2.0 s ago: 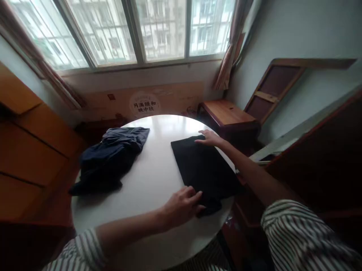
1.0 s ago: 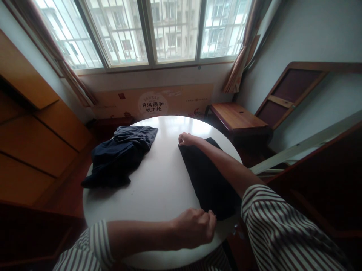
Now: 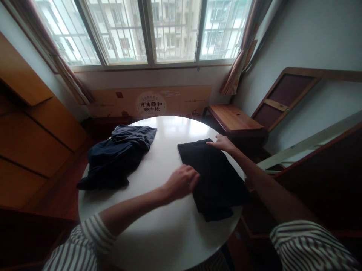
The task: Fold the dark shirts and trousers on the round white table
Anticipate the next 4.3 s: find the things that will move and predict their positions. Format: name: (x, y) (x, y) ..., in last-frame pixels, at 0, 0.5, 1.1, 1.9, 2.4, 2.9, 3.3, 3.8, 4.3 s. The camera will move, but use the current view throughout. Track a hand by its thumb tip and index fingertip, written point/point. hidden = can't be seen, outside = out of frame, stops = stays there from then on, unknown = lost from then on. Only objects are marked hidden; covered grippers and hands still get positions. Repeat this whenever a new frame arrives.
black trousers: (212, 176) (210, 177) (189, 164) (182, 163) (183, 163) (182, 164) (181, 163) (180, 161) (175, 156)
left hand: (198, 177)/(198, 177) (184, 147)/(180, 148) (166, 136)/(165, 136) (178, 197)/(181, 179) (180, 200)/(182, 180) (167, 154)/(160, 146) (166, 152)/(163, 146) (166, 154)/(164, 151) (162, 149)/(157, 141)
right hand: (207, 144)/(214, 141) (231, 183)/(237, 185) (206, 175)/(211, 166) (200, 170)/(199, 161) (182, 147)/(179, 140) (192, 146)/(197, 142) (188, 155)/(196, 156) (191, 148)/(198, 144) (195, 147)/(199, 136)

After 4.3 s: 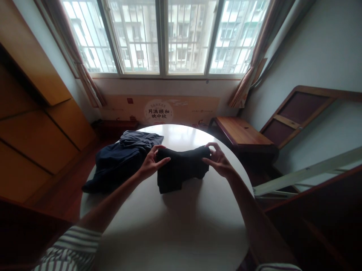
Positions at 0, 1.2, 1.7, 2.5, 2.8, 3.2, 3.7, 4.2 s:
black trousers: (182, 167) (182, 163) (181, 138) (183, 158) (179, 167) stops
left hand: (170, 159)/(165, 149) (174, 152)/(172, 151) (168, 137)/(161, 121) (161, 138)/(152, 134) (169, 152)/(160, 151) (169, 166)/(164, 156) (168, 182)/(168, 175) (167, 161)/(163, 156)
right hand: (203, 160)/(208, 148) (189, 146)/(192, 142) (202, 136)/(206, 117) (207, 139)/(210, 124) (191, 150)/(191, 145) (190, 158)/(193, 145) (196, 159)/(195, 151) (189, 159)/(191, 154)

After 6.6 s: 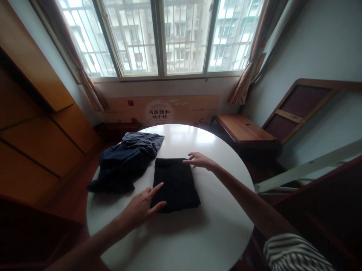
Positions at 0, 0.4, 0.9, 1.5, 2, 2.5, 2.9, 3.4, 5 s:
black trousers: (175, 184) (181, 184) (225, 160) (226, 161) (219, 163) stops
grey polo shirt with white trim: (144, 142) (144, 142) (144, 142) (144, 142) (148, 145) (170, 160) (171, 164) (172, 162) (179, 156)
left hand: (162, 201)/(162, 183) (157, 208)/(168, 191) (219, 178)/(219, 166) (187, 171)/(186, 168) (164, 157)/(162, 150) (168, 174)/(174, 170) (168, 170)/(167, 168) (166, 173)/(167, 160) (140, 151)/(144, 150)
right hand: (181, 162)/(186, 158) (181, 168)/(184, 162) (218, 148)/(220, 142) (200, 153)/(201, 146) (179, 169)/(177, 156) (182, 183)/(180, 177) (179, 175)/(187, 174) (187, 171)/(185, 166) (215, 148)/(212, 141)

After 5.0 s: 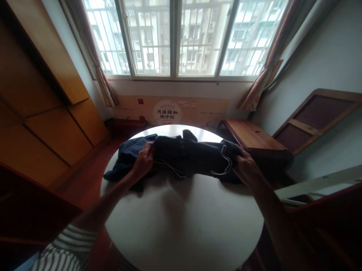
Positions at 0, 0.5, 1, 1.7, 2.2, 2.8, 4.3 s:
grey polo shirt with white trim: (189, 157) (187, 197) (186, 145) (188, 145) (187, 165) (186, 178) hidden
navy blue garment: (127, 159) (127, 159) (127, 159) (127, 159) (127, 159) (127, 159) (130, 152)
left hand: (154, 148)/(157, 147) (143, 182)/(151, 178) (170, 119)/(173, 118) (182, 156)/(179, 158) (144, 143)/(144, 146) (149, 187)/(148, 190) (153, 148)/(152, 140)

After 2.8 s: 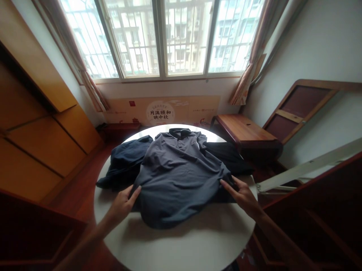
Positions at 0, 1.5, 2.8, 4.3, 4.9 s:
grey polo shirt with white trim: (180, 176) hidden (179, 183) (174, 181) (182, 182)
navy blue garment: (124, 162) (123, 156) stops
left hand: (143, 190)/(143, 193) (146, 150)/(145, 142) (175, 143)/(173, 139) unknown

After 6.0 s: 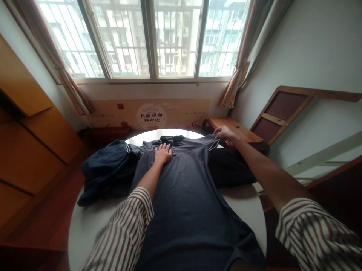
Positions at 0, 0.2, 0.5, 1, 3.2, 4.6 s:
left hand: (171, 150)/(169, 144) (171, 150)/(169, 144) (171, 150)/(168, 144) (172, 150)/(168, 144) (139, 143)/(134, 139) (162, 155)/(161, 150)
right hand: (213, 138)/(213, 136) (211, 136)/(212, 136) (184, 145)/(184, 142) (178, 145)/(181, 141) (147, 267)/(135, 227) (214, 148)/(222, 148)

